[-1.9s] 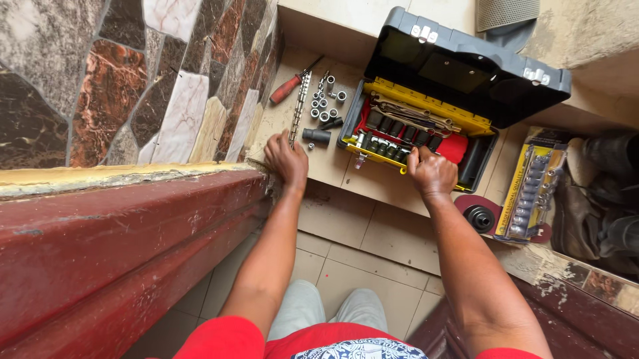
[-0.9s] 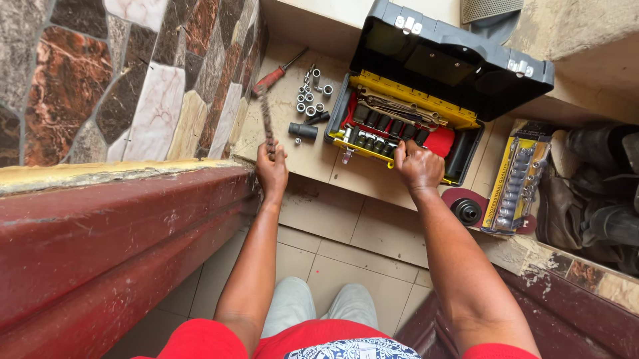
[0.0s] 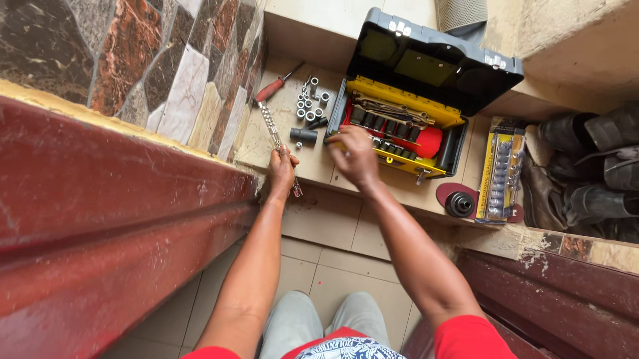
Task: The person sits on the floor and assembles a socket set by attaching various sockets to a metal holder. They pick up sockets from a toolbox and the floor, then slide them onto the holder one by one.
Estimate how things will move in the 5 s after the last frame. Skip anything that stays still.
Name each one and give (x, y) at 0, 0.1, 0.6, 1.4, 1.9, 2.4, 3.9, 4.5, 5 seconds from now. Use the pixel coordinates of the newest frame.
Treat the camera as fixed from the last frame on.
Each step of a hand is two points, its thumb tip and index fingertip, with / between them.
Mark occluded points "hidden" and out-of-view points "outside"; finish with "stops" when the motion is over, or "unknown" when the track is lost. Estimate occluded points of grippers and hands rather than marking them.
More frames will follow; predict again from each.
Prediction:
long metal socket rail: (280, 148) (283, 147) (282, 146) (282, 145) (283, 146) (281, 146) outside outside outside
large chrome socket: (310, 116) (310, 116) (310, 116) (310, 116) (321, 120) (337, 126) (546, 333) (543, 329) (537, 357)
left hand: (284, 146)/(290, 154) (287, 145)/(292, 154) (290, 150)/(292, 159) (288, 149)/(293, 158) (289, 149)/(293, 159) (286, 144)/(291, 153) (517, 355)/(475, 302) (482, 329)/(469, 317) outside/(488, 327)
right hand: (333, 145)/(333, 141) (317, 148)/(315, 143) (317, 137)/(313, 133) (320, 114)/(315, 112) (313, 117)/(316, 119) (349, 124)/(340, 125) (593, 335)/(544, 298) (589, 351)/(560, 319) outside/(539, 332)

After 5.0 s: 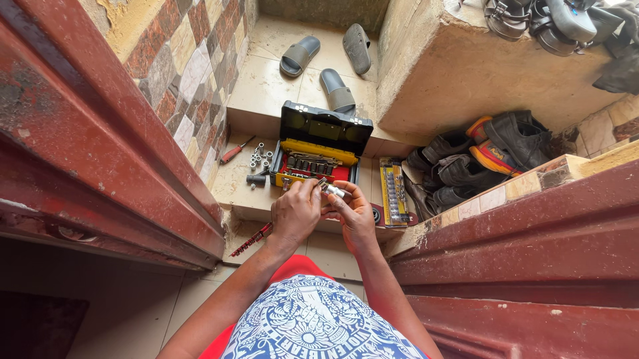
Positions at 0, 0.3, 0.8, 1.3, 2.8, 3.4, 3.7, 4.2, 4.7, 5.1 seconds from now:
long metal socket rail: (278, 219) (282, 224) (279, 225) (297, 215) (282, 213) (295, 217) (298, 220) (276, 224) (232, 230) (228, 227)
large chrome socket: (335, 191) (336, 189) (330, 191) (342, 193) (335, 189) (339, 188) (336, 189) (319, 196) (246, 185) (243, 182)
left hand: (318, 189)/(315, 183) (335, 205)/(318, 170) (337, 202)/(317, 191) (326, 203)/(325, 169) (325, 192)/(330, 170) (347, 202)/(330, 175) (344, 199)/(332, 192) (323, 203)/(317, 193) (242, 194)/(243, 186) (237, 190)/(236, 183)
right hand: (335, 197)/(335, 183) (333, 195)/(334, 184) (340, 195)/(332, 185) (346, 198)/(340, 187) (330, 199)/(335, 191) (333, 195)/(346, 179) (343, 203)/(340, 179) (329, 192)/(317, 184) (263, 193)/(258, 191) (249, 185)/(248, 179)

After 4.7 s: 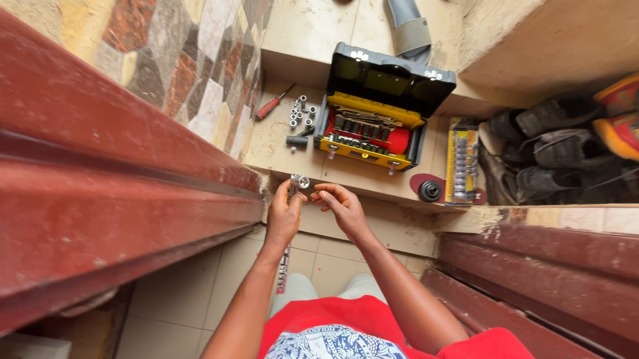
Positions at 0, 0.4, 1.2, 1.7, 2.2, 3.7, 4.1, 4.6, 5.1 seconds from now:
long metal socket rail: (287, 237) (280, 229) (280, 219) (278, 216) (278, 225) (357, 214) (347, 237) (333, 253) (328, 255)
large chrome socket: (303, 182) (296, 172) (284, 166) (282, 164) (281, 165) (401, 161) (400, 177) (378, 169) (387, 183)
medium chrome socket: (309, 122) (309, 122) hidden hidden (307, 138) (373, 181) (372, 190) (360, 188) (361, 190)
left hand: (299, 194)/(299, 182) (290, 184)/(287, 172) (275, 180)/(281, 171) (272, 178)/(278, 168) (272, 186)/(277, 169) (406, 204)/(374, 160) (402, 219)/(380, 176) (359, 184)/(374, 178) (399, 231)/(388, 211)
right hand: (324, 194)/(317, 189) (301, 172)/(298, 164) (311, 129)/(312, 130) (309, 129)/(312, 130) (314, 137)/(305, 130) (408, 189)/(394, 179) (404, 199)/(392, 191) (385, 209)/(396, 179) (378, 224)/(398, 169)

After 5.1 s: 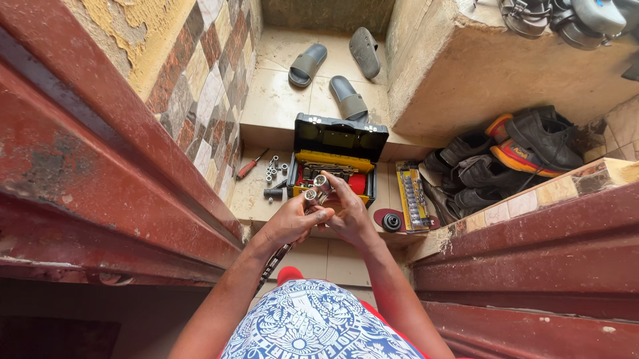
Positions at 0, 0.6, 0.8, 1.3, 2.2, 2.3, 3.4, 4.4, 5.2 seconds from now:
long metal socket rail: (288, 237) (296, 232) (299, 231) (292, 243) (315, 244) (317, 242) (310, 197) (269, 205) (264, 200)
large chrome socket: (321, 182) (335, 191) (337, 192) (337, 187) (352, 196) (350, 195) (297, 157) (263, 165) (251, 164)
medium chrome socket: (310, 195) (321, 203) (322, 206) (324, 202) (345, 205) (344, 203) (300, 167) (265, 172) (254, 169)
left hand: (330, 211)/(327, 204) (329, 211)/(330, 196) (332, 214)/(330, 193) (327, 220)/(328, 190) (347, 210)/(347, 197) (347, 207)/(346, 197) (298, 170)/(303, 169) (266, 181)/(267, 177) (256, 176)/(259, 173)
right hand: (319, 210)/(325, 172) (322, 214)/(336, 174) (320, 216)/(339, 174) (324, 214)/(344, 172) (341, 212)/(354, 181) (341, 211)/(353, 180) (307, 182)/(312, 165) (265, 175)/(268, 169) (275, 163)/(277, 164)

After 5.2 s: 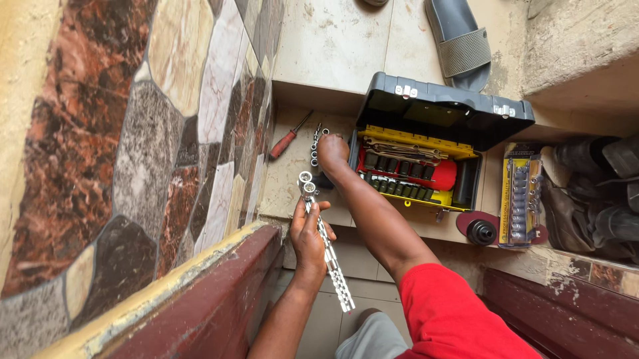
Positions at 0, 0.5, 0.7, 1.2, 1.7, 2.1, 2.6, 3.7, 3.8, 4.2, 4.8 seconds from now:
long metal socket rail: (326, 245) (325, 238) (322, 237) (318, 237) (356, 273) (433, 315) (469, 352) outside outside outside outside
large chrome socket: (305, 177) (294, 177) (292, 174) (283, 179) (352, 188) (456, 217) (512, 247) (575, 287) (576, 290) (581, 286) outside
medium chrome socket: (310, 187) (299, 186) (296, 184) (289, 187) (353, 205) (453, 238) (505, 268) (560, 308) (561, 311) (564, 307) (628, 350)
small chrome socket: (315, 163) (315, 163) (315, 163) (341, 183) (388, 219) (477, 279) (485, 293) hidden hidden hidden (543, 321)
chrome socket: (337, 137) hidden hidden hidden hidden hidden hidden hidden hidden outside outside
left hand: (314, 204)/(316, 192) (306, 200)/(307, 190) (303, 199)/(302, 187) (297, 201)/(291, 191) (354, 228)/(352, 206) (428, 278)/(438, 237) (485, 305)/(489, 260) outside/(531, 283) outside/(535, 287) outside/(540, 288) outside/(589, 315)
right hand: (327, 141)/(328, 140) (329, 155)/(325, 159) (312, 164)/(325, 164) (314, 160)/(321, 162) (392, 230)/(384, 214) (506, 311)/(478, 276) (514, 322)/(491, 286) (537, 349)/(522, 300) (543, 355)/(530, 306) (543, 350)/(551, 327) (548, 353)/(570, 336)

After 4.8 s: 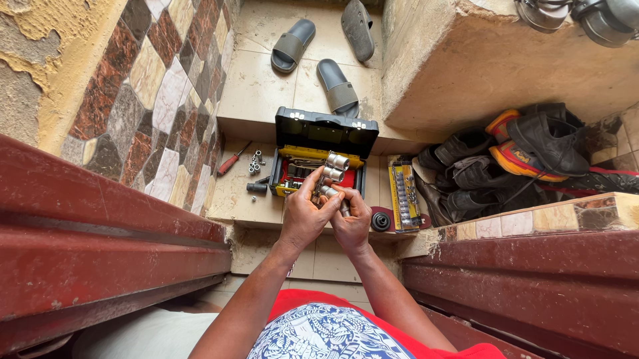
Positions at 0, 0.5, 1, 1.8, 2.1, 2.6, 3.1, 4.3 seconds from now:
large chrome socket: (338, 162) (343, 160) (336, 156) (337, 156) (344, 161) (338, 166) (321, 155) (347, 166)
medium chrome socket: (333, 175) (336, 173) (331, 170) (331, 169) (336, 172) (330, 176) (318, 167) (340, 178)
chrome socket: (344, 208) (348, 212) (342, 207) hidden hidden hidden (345, 201) (355, 197)
left hand: (341, 196)/(322, 166) (345, 196)/(325, 160) (315, 190)/(325, 164) (322, 193)/(314, 158) (326, 199)/(320, 156) (330, 198)/(320, 166) (316, 179)/(331, 178) (330, 190)/(343, 180)
right hand: (326, 200)/(332, 189) (334, 198)/(338, 185) (344, 194)/(331, 180) (330, 193)/(324, 184) (329, 191)/(322, 189) (328, 186)/(319, 196) (325, 195)/(330, 180) (338, 199)/(353, 159)

